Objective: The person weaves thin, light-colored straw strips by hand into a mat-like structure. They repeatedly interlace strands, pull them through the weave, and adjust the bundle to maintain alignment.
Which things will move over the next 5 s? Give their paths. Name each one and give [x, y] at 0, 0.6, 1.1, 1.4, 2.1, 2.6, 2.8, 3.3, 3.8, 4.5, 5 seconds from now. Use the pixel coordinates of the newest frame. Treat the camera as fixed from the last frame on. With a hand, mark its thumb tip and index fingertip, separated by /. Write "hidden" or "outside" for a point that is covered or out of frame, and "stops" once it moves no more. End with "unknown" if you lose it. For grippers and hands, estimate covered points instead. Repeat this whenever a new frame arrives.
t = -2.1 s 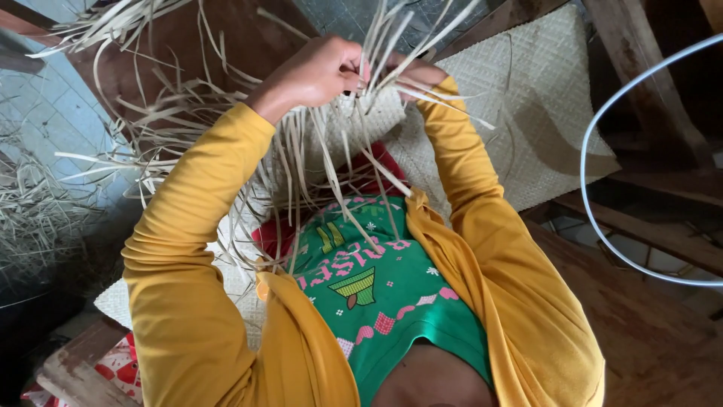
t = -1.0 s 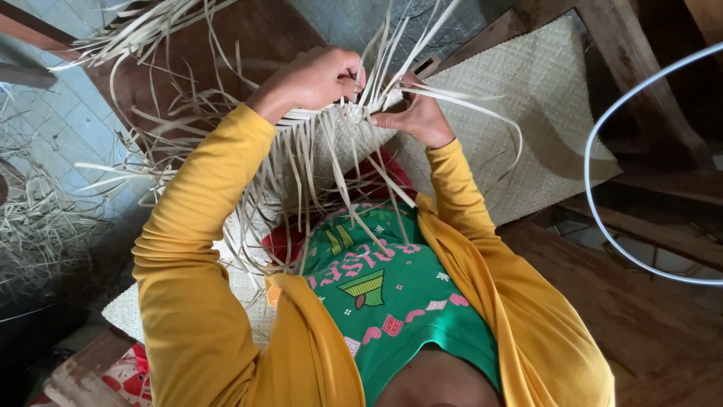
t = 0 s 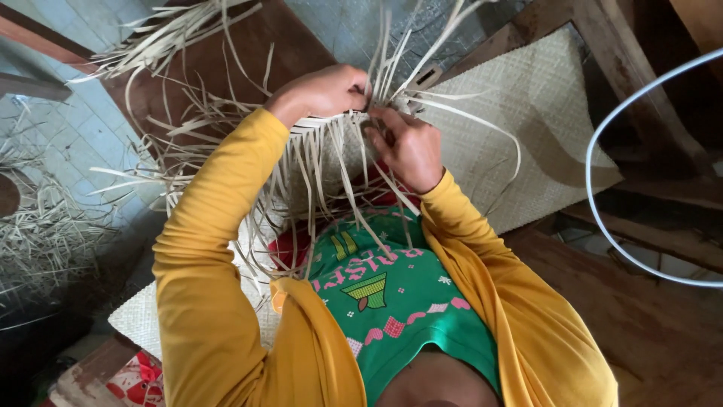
partly woven straw piece with loose strips: [328, 156] [323, 152] [323, 151] [323, 153] [332, 147] [334, 145] [334, 143] [332, 141] [335, 141] [334, 149] [334, 151]
left hand: [365, 102]/[366, 106] [344, 108]/[354, 108] [354, 111]/[366, 107] [353, 115]/[363, 114] [363, 81]/[370, 82] [360, 93]/[365, 90] [363, 95]/[363, 86] [365, 89]/[363, 87] [362, 93]/[353, 97] [359, 108]/[346, 114] [363, 109]/[359, 113]
right hand: [369, 129]/[373, 110] [371, 124]/[356, 99] [368, 119]/[364, 112] [371, 117]/[363, 113] [371, 117]/[369, 109] [368, 118]/[370, 98] [368, 112]/[373, 98] [369, 99]/[368, 97] [401, 109]/[405, 100] [371, 118]/[388, 114] [370, 120]/[387, 115]

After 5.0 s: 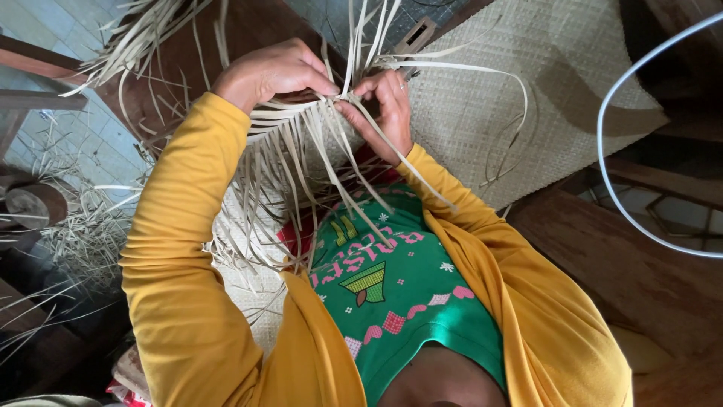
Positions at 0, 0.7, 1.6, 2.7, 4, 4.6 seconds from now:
left hand: [335, 91]/[332, 95] [324, 54]/[313, 48] [326, 82]/[320, 84] [317, 71]/[318, 67] [317, 83]/[314, 94] [325, 89]/[304, 96]
right hand: [339, 104]/[358, 96] [340, 111]/[342, 111] [339, 86]/[337, 74] [322, 85]/[325, 73] [323, 81]/[322, 74] [333, 105]/[330, 95]

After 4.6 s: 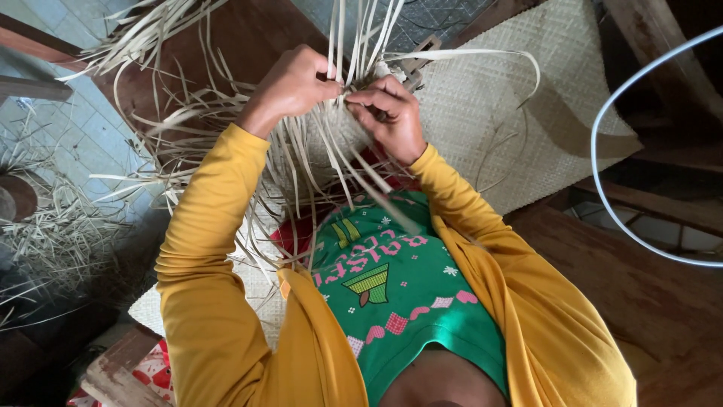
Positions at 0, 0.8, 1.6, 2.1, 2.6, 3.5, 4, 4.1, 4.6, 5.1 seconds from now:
left hand: [342, 90]/[323, 95] [353, 86]/[340, 100] [318, 66]/[325, 71] [324, 78]/[339, 70] [349, 71]/[344, 58] [333, 72]/[324, 64] [310, 76]/[306, 95] [291, 80]/[294, 97] [314, 81]/[309, 93] [311, 83]/[310, 88]
right hand: [350, 106]/[349, 95] [362, 93]/[365, 80] [352, 82]/[351, 69] [348, 86]/[352, 84] [356, 89]/[362, 86] [345, 78]/[341, 60] [361, 60]/[356, 49] [342, 69]/[333, 60] [325, 70]/[326, 68] [328, 89]/[328, 89]

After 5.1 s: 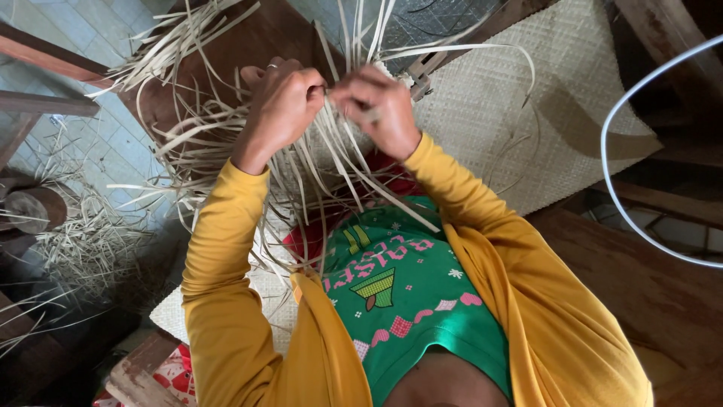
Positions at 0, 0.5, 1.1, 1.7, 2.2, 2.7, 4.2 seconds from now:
left hand: [318, 92]/[317, 97] [326, 93]/[318, 106] [328, 89]/[320, 112] [333, 94]/[326, 114] [330, 89]/[335, 101] [344, 90]/[334, 103] [348, 91]/[342, 107]
right hand: [334, 97]/[334, 97] [354, 96]/[349, 89] [341, 115]/[341, 118] [349, 73]/[347, 87] [345, 108]/[345, 108] [376, 85]/[363, 78] [358, 117]/[360, 113]

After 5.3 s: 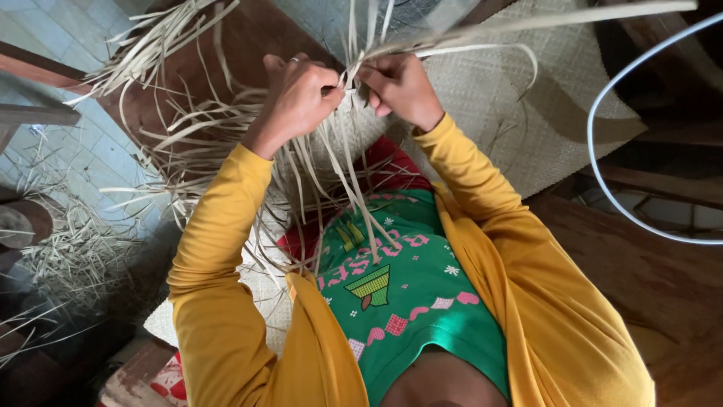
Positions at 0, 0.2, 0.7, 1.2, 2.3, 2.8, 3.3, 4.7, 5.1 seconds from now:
left hand: [343, 87]/[325, 106] [341, 87]/[330, 101] [334, 88]/[325, 104] [339, 77]/[325, 95] [350, 85]/[333, 101] [349, 89]/[336, 100] [346, 77]/[323, 95] outside [338, 81]/[351, 80]
right hand: [359, 70]/[362, 92] [354, 78]/[353, 85] [346, 101]/[346, 95] [378, 113]/[369, 92] [388, 55]/[399, 46] [349, 73]/[348, 82] [350, 100]/[347, 94] [349, 109]/[360, 91] [349, 111]/[360, 96]

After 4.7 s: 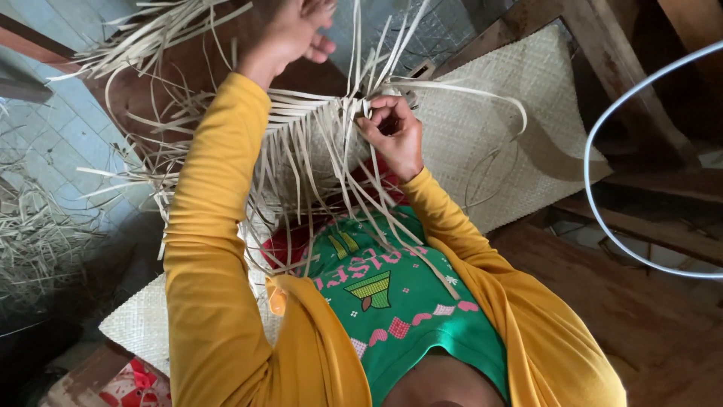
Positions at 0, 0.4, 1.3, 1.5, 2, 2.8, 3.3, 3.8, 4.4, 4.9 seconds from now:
left hand: [328, 5]/[328, 1] [351, 92]/[363, 93] [321, 99]/[327, 66] [361, 126]/[354, 86] [363, 63]/[353, 66] [332, 84]/[331, 95] [301, 102]/[336, 107] [335, 149]/[350, 150] [338, 88]/[323, 97] [299, 88]/[302, 104]
right hand: [360, 120]/[374, 104] [360, 122]/[373, 109] [358, 96]/[368, 91] [357, 103]/[368, 91] [354, 111]/[358, 101] [350, 82]/[347, 81] [338, 88]/[335, 80] [337, 82]/[343, 73] [335, 94]/[355, 86] [376, 75]/[385, 73]

